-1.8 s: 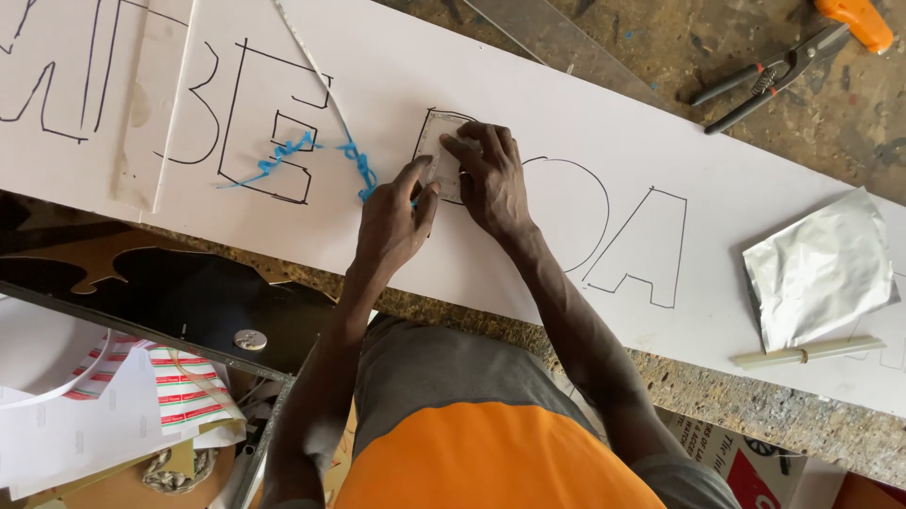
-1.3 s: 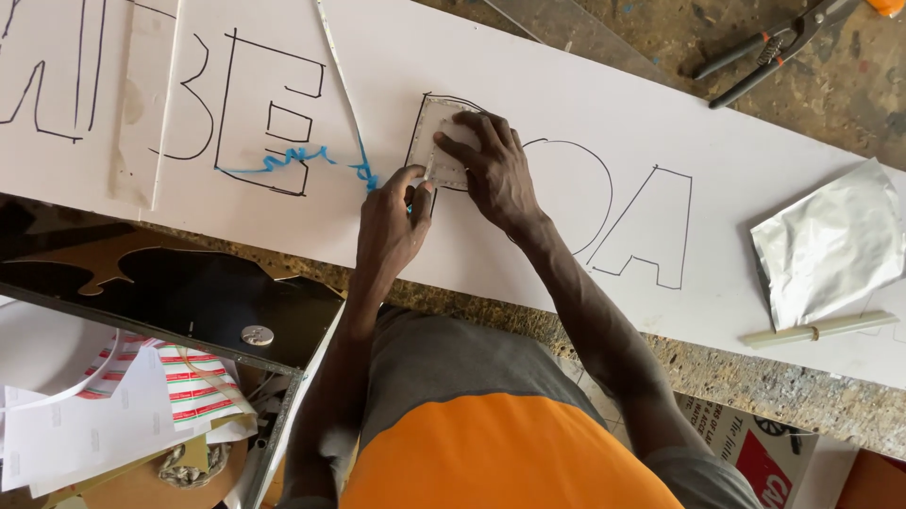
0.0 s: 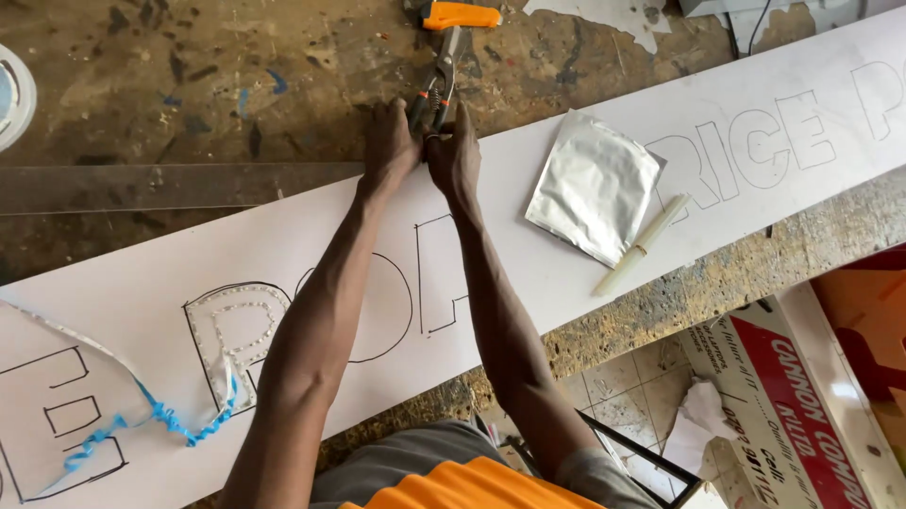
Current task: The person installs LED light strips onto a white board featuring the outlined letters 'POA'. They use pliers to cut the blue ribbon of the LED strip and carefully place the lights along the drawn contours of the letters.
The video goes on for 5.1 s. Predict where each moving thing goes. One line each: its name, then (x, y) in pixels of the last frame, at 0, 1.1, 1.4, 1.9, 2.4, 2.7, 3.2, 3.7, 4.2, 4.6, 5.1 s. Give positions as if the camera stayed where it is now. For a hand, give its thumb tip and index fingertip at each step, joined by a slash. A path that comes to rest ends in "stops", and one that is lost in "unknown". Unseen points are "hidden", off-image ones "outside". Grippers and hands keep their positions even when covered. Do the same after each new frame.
metal snips with black and orange handles: (439, 85) (112, 446) (93, 436) (203, 313) (279, 330) (294, 327) (284, 347) (285, 348) (272, 355) stops
white LED strip with blue backing ribbon: (134, 376) (134, 376) (134, 376) (96, 392) (151, 367) (151, 374) (153, 385) (154, 383) (158, 380) stops
left hand: (423, 122)/(405, 102) (167, 442)/(164, 430) (145, 428)/(149, 415) (121, 407)/(140, 386) (225, 369)/(223, 359) (227, 358)/(227, 356) (217, 377)/(207, 377) (212, 367)/(219, 360) (209, 369)/(226, 363) (204, 366)/(219, 383) (204, 369)/(220, 381)
right hand: (422, 127)/(458, 101) (251, 409)/(178, 399) (222, 427)/(153, 418) (268, 388)/(202, 344) (358, 363)/(322, 343) (356, 358)/(345, 344) (350, 357)/(362, 347) (346, 357)/(362, 347) (326, 370)/(347, 355) (329, 366)/(340, 350) (327, 363)/(331, 353)

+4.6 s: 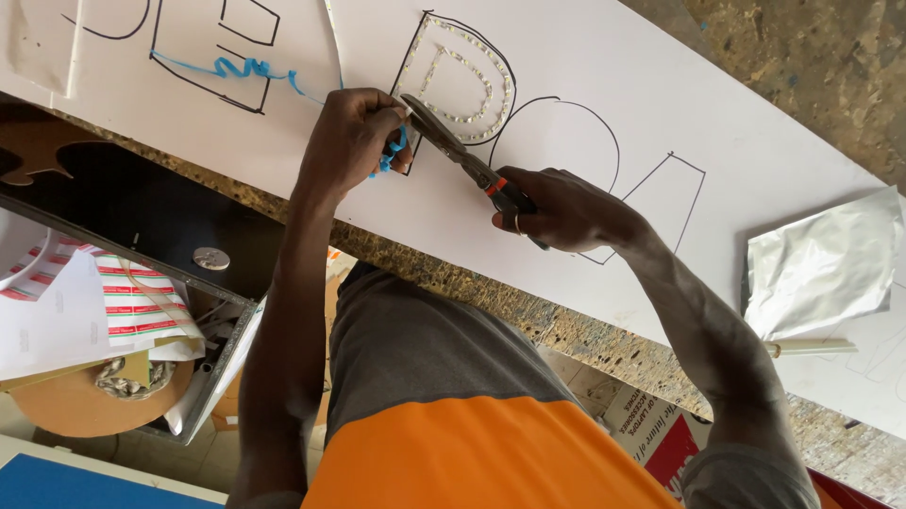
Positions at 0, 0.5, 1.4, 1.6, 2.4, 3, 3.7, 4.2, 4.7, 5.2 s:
metal snips with black and orange handles: (467, 163) (465, 161) (464, 159) (465, 159) (540, 113) outside (642, 7) stops
white LED strip with blue backing ribbon: (340, 73) (342, 75) (341, 78) (342, 77) (364, 38) (342, 52) (352, 141) (353, 193) (403, 237) (550, 255)
left hand: (405, 113)/(404, 141) (402, 115)/(404, 140) (402, 114)/(404, 142) (400, 117)/(402, 143) (420, 105)/(392, 87) (373, 127)/(379, 128) (365, 221)/(369, 206) (371, 270)/(375, 254) (393, 284)/(388, 267) (538, 332)/(538, 313)
right hand: (498, 220)/(516, 214) (496, 214)/(501, 206) (492, 211)/(495, 200) (493, 212)/(490, 196) (535, 188)/(517, 161) (602, 73)/outside (393, 256)/(359, 214) (413, 276)/(391, 264) (479, 304)/(462, 275) (584, 248)/(542, 233)

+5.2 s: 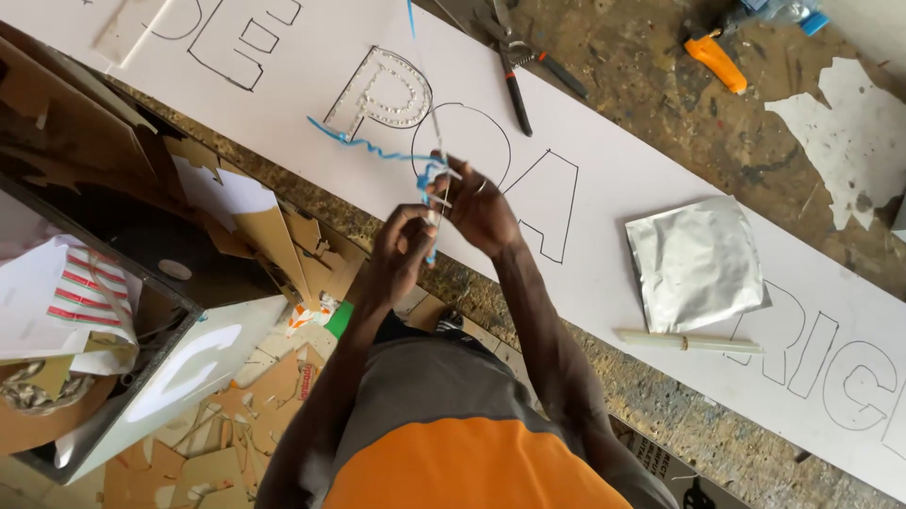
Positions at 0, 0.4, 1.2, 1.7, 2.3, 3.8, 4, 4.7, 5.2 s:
white LED strip with blue backing ribbon: (439, 158) (544, 179) (564, 233) (567, 237) (586, 261) (553, 227) (560, 226) (575, 243) (581, 253)
left hand: (433, 230)/(435, 220) (365, 190)/(361, 179) (395, 119)/(386, 108) (438, 201)/(446, 162) (474, 271)/(475, 221) (377, 102)/(373, 52) (376, 95)/(377, 49) (375, 85)/(373, 67) unknown
right hand: (466, 161)/(437, 154) (667, 156)/(648, 155) (697, 254)/(747, 248) (438, 182)/(439, 175) (491, 278)/(491, 279) (425, 256)/(422, 222) (427, 252)/(430, 217) (431, 225)/(431, 218) (431, 226)/(432, 219)

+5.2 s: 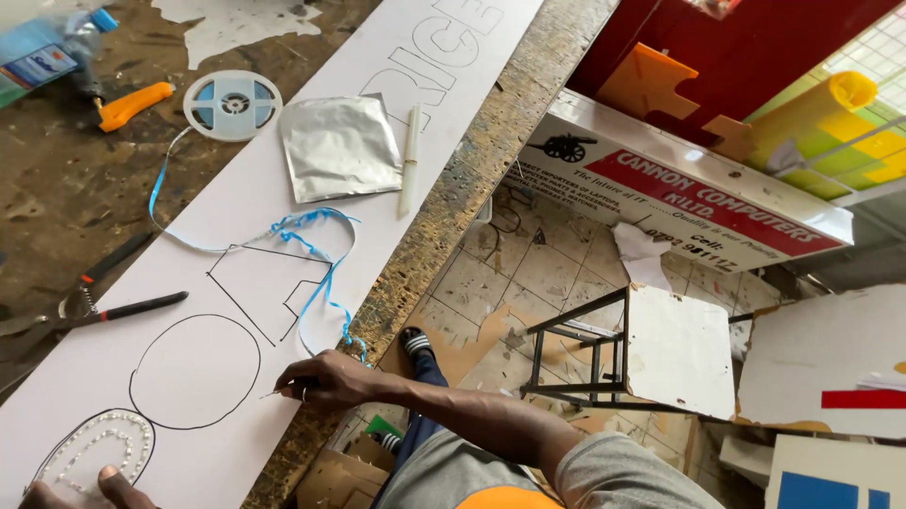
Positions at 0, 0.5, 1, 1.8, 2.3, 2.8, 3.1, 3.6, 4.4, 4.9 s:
white LED strip with blue backing ribbon: (323, 247) (321, 249) (323, 250) (318, 251) (309, 253) (291, 262) (287, 253) (298, 239) (296, 231) (300, 238)
right hand: (284, 396)/(278, 394) (285, 390)/(264, 372) (284, 391)/(268, 381) (285, 391)/(272, 387) (301, 388)/(275, 383) (311, 402)/(270, 409) (317, 392)/(282, 396) (285, 297)/(282, 306) (277, 310)/(276, 317) (276, 309)/(274, 317)

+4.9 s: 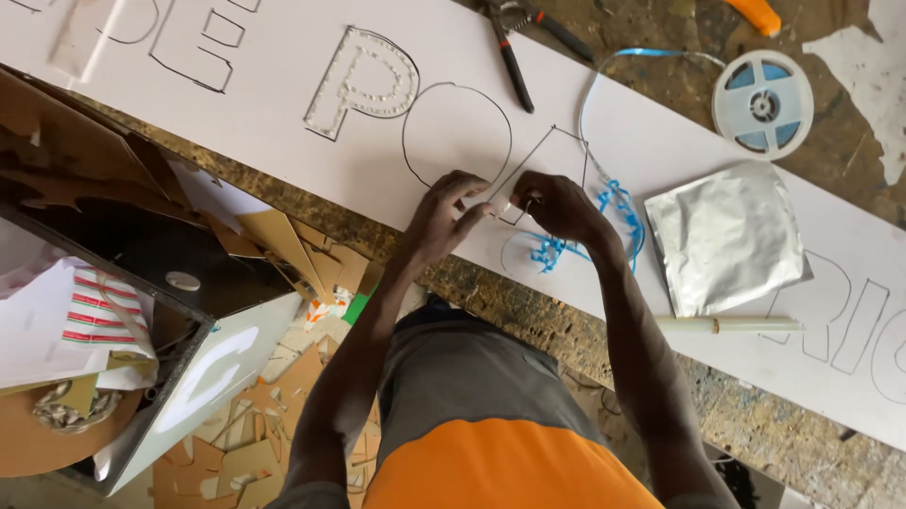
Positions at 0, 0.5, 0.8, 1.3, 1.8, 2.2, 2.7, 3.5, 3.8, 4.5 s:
white LED strip with blue backing ribbon: (612, 219) (609, 212) (609, 211) (600, 213) (590, 226) stops
left hand: (484, 199)/(483, 179) (367, 139)/(346, 118) (385, 151)/(362, 124) (423, 167)/(425, 156) (413, 142)/(408, 148) (412, 148)/(409, 147) (409, 141)/(406, 147) (403, 149)/(401, 151) (406, 154)/(401, 150) (408, 157)/(401, 147)
right hand: (525, 202)/(517, 201) (521, 204)/(516, 204) (545, 197)/(523, 184) (472, 205)/(441, 176) (432, 194)/(425, 168) (415, 195)/(434, 149) (411, 193)/(407, 159) (422, 205)/(417, 180) (442, 203)/(429, 182) (452, 211)/(438, 191)

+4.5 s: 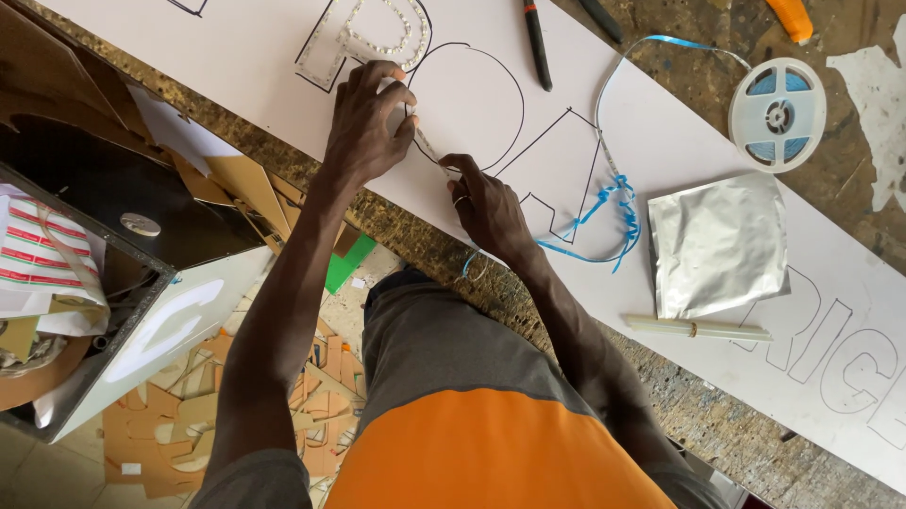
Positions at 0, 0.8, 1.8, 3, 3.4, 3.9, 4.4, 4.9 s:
white LED strip with blue backing ribbon: (606, 219) (612, 213) (617, 212) (627, 206) (628, 211) (627, 203) stops
left hand: (412, 122)/(406, 110) (438, 185)/(428, 133) (445, 188)/(442, 148) (483, 220)/(462, 159) (485, 224)/(470, 165) (490, 222)/(475, 166) (496, 220)/(482, 161) (509, 211)/(497, 160)
right hand: (455, 188)/(443, 165) (463, 185)/(460, 169) (489, 185)/(484, 177) (517, 183)/(510, 180) (515, 178)/(508, 174) (519, 171)/(511, 166) (513, 151)/(511, 151) (516, 150)/(510, 147)

